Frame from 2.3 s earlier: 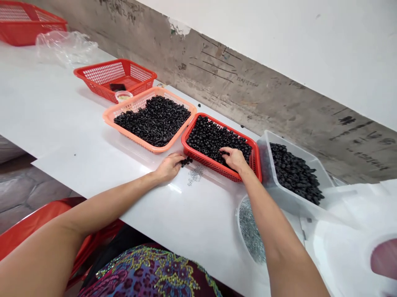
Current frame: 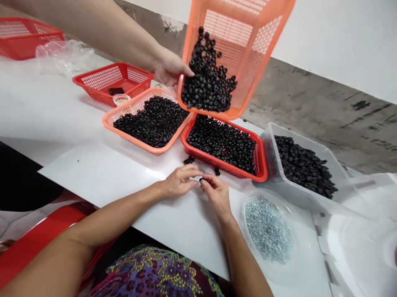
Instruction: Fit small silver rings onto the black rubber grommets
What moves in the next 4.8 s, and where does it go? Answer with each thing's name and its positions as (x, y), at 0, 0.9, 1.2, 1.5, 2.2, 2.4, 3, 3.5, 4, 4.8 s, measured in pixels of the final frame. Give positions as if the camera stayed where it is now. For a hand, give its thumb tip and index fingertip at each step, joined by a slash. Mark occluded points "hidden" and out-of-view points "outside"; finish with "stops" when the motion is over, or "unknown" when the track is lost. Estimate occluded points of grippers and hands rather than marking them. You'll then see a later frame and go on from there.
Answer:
black rubber grommet: (201, 181) (204, 181) (199, 181) (198, 178) (190, 164) (191, 165) (191, 168) (190, 168) (192, 169) (194, 173)
left hand: (197, 182)/(206, 175) (195, 180)/(204, 177) (198, 183)/(206, 180) (196, 178)/(201, 179) (191, 165)/(193, 162) (191, 164)/(193, 164) (192, 166)/(193, 165) (192, 166)/(193, 165) (191, 169)/(194, 166) (194, 174)/(196, 170)
right hand: (202, 181)/(202, 177) (205, 179)/(207, 181) (200, 180)/(202, 183) (201, 180)/(199, 180) (195, 181)/(190, 179) (198, 179)/(194, 178) (204, 176)/(203, 176) (199, 182)/(197, 181) (203, 181)/(202, 179) (203, 178)/(203, 176)

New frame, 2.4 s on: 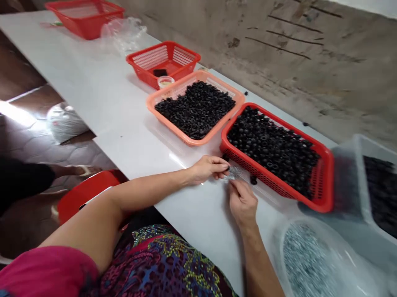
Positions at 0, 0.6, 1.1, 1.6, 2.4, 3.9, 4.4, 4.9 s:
black rubber grommet: (228, 167) (226, 171) (226, 170) (227, 173) (229, 178) (231, 179) (222, 160) (219, 152)
left hand: (228, 167)/(230, 167) (228, 169)/(229, 168) (228, 170)/(230, 168) (227, 172)/(230, 170) (230, 179)/(232, 175) (231, 181)/(234, 176) (221, 164)/(225, 157) (217, 155)/(221, 149)
right hand: (231, 185)/(226, 182) (240, 184)/(237, 183) (231, 188)/(229, 186) (237, 189)/(235, 186) (238, 186)/(238, 183) (257, 188)/(254, 188) (254, 190)/(254, 184) (242, 185)/(238, 179)

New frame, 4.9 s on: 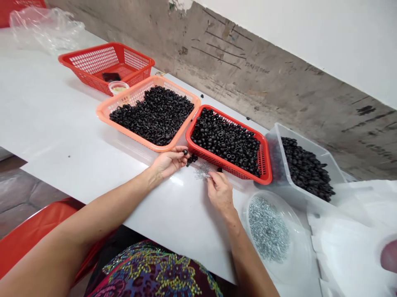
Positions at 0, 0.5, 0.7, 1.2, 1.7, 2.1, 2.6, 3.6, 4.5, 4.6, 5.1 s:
black rubber grommet: (185, 152) (187, 154) (188, 155) (197, 171) (200, 175) (200, 179) (201, 180) (198, 184) (203, 185) stops
small black plug: hidden hidden (193, 166) (206, 178) (206, 179) (206, 180) (204, 180) (200, 184) hidden hidden hidden
left hand: (184, 155)/(187, 149) (185, 157)/(189, 151) (187, 159)/(190, 152) (196, 172)/(199, 166) (200, 178)/(202, 173) (201, 181)/(203, 176) (201, 182)/(203, 178) (195, 184)/(203, 187) (201, 186)/(208, 188) (203, 187)/(208, 188) (203, 190)/(212, 173)
right hand: (210, 177)/(207, 173) (187, 163)/(190, 164) (191, 167)/(190, 167) (207, 179)/(203, 172) (208, 180)/(207, 176) (208, 181)/(207, 177) (207, 183)/(203, 180) (203, 186)/(197, 187) (204, 188)/(205, 185) (204, 189)/(201, 183) (206, 188)/(202, 179)

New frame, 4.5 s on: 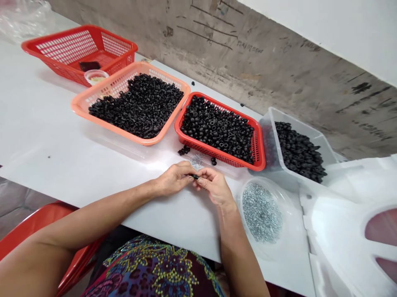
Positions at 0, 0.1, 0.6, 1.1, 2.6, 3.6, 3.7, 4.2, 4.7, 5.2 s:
black rubber grommet: (213, 162) (213, 162) (213, 162) (213, 162) (213, 162) (187, 159) (187, 160) (187, 161) (189, 164) (190, 166)
left hand: (194, 177)/(201, 178) (195, 179)/(200, 179) (196, 181)/(204, 163) (195, 181)/(201, 163) (185, 159)/(190, 154) (189, 162)/(188, 159) (188, 164)/(187, 159) (189, 167)/(187, 159) (190, 166)/(190, 160) (190, 169)/(191, 163)
right hand: (196, 179)/(197, 176) (196, 181)/(194, 175) (198, 179)/(194, 170) (193, 176)/(190, 169) (210, 162)/(210, 160) (201, 170)/(199, 163) (199, 171)/(197, 163) (205, 168)/(200, 166) (206, 167)/(203, 164) (209, 163)/(211, 163)

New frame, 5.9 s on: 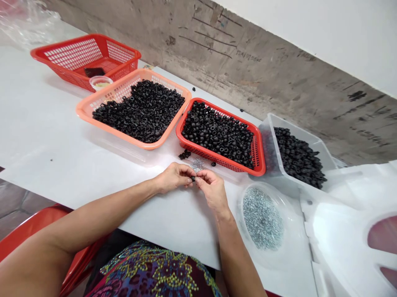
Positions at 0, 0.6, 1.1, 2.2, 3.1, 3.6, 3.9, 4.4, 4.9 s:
black rubber grommet: (193, 178) (174, 147) (175, 148) (194, 176) (194, 181) (193, 180) (196, 182) (196, 180) (195, 179)
left hand: (193, 183)/(197, 177) (173, 150)/(172, 147) (174, 149)/(173, 147) (194, 178)/(195, 174) (192, 183)/(196, 182) (190, 182)/(194, 183) (194, 183)/(199, 185) (196, 185)/(201, 172) (194, 186)/(199, 170)
right hand: (195, 178)/(195, 176) (195, 167)/(189, 164) (184, 157)/(180, 157) (200, 180)/(200, 178) (199, 183)/(196, 184) (195, 183)/(193, 183) (197, 185)/(197, 179) (197, 184)/(192, 176) (196, 183)/(191, 174)

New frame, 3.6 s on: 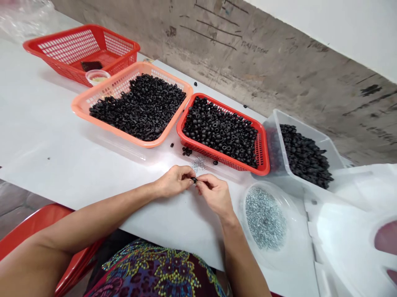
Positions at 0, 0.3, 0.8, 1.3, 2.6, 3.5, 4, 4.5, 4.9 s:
black rubber grommet: (215, 163) (215, 163) (215, 163) (215, 163) hidden (195, 177) (188, 165) (189, 165) (191, 166)
left hand: (192, 182)/(196, 182) (196, 183)/(201, 185) (198, 185)/(203, 172) (196, 185)/(201, 169) (178, 162)/(185, 149) (196, 180)/(202, 181) (191, 161)/(191, 158) (191, 164)/(191, 159) (192, 169)/(192, 163)
right hand: (197, 182)/(195, 183) (199, 185)/(198, 179) (199, 184)/(194, 176) (198, 184)/(193, 173) (216, 171)/(212, 159) (198, 176)/(196, 174) (205, 170)/(206, 164) (207, 169)/(202, 167) (209, 168)/(205, 168)

